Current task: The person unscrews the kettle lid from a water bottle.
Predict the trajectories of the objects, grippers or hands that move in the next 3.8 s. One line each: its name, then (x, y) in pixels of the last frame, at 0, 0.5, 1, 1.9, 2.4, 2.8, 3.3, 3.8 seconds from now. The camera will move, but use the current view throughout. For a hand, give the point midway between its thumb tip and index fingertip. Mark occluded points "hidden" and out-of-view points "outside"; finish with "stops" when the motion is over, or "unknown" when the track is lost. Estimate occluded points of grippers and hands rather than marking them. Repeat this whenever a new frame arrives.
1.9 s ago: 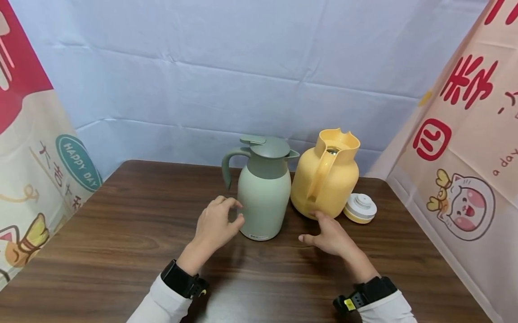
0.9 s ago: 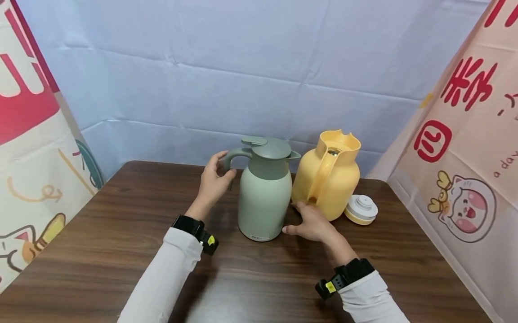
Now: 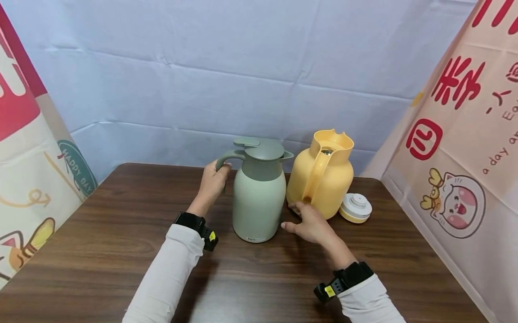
green thermos kettle: (259, 197) (259, 202) (259, 212) (263, 228) (263, 228) (267, 237) (266, 237) (269, 231)
green kettle lid with white stopper: (262, 148) (263, 153) (262, 161) (269, 176) (268, 178) (273, 184) (271, 182) (271, 180)
left hand: (233, 169) (232, 175) (229, 188) (232, 209) (230, 211) (234, 216) (234, 215) (238, 216)
right hand: (292, 214) (294, 217) (302, 212) (307, 194) (302, 193) (288, 190) (271, 183) (265, 186)

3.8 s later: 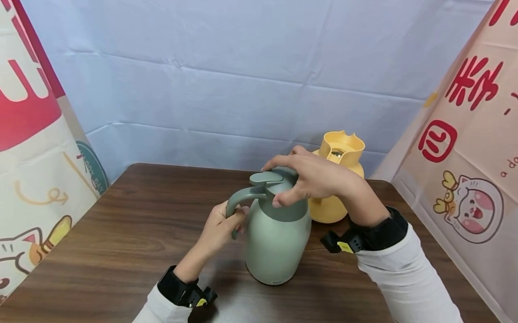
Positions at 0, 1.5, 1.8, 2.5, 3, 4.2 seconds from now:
right hand: (275, 187) (271, 193) (275, 192) (305, 197) (311, 197) (317, 166)

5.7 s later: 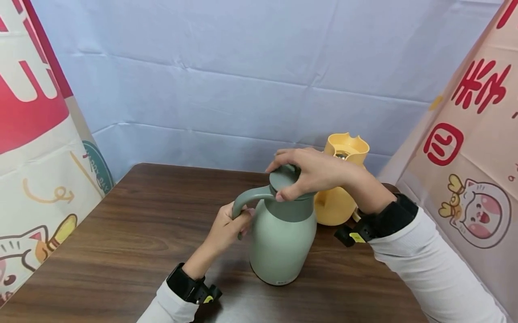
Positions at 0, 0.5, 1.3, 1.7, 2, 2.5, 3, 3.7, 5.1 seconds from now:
green kettle lid with white stopper: (290, 179) (289, 181) (288, 180) (288, 179) (289, 181) (294, 174) (322, 167) (347, 177) (357, 223)
right hand: (279, 186) (286, 194) (291, 184) (290, 184) (293, 185) (298, 175) (318, 165) (342, 175) (351, 220)

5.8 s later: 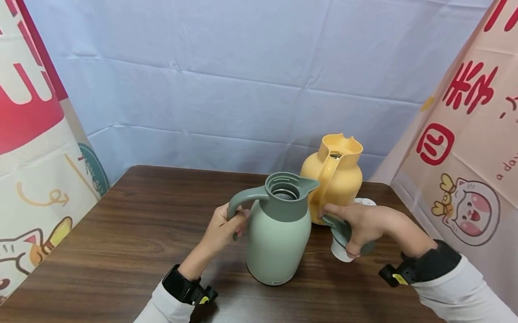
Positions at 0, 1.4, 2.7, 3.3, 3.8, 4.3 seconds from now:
green thermos kettle: (279, 232) (279, 232) (279, 232) (279, 232) (277, 230) (246, 207)
green kettle lid with white stopper: (346, 238) (335, 240) (328, 261) (329, 266) (317, 257) (284, 228)
left hand: (249, 219) (249, 219) (249, 219) (249, 220) (242, 213) (217, 195)
right hand: (340, 236) (352, 253) (336, 262) (333, 268) (321, 258) (293, 234)

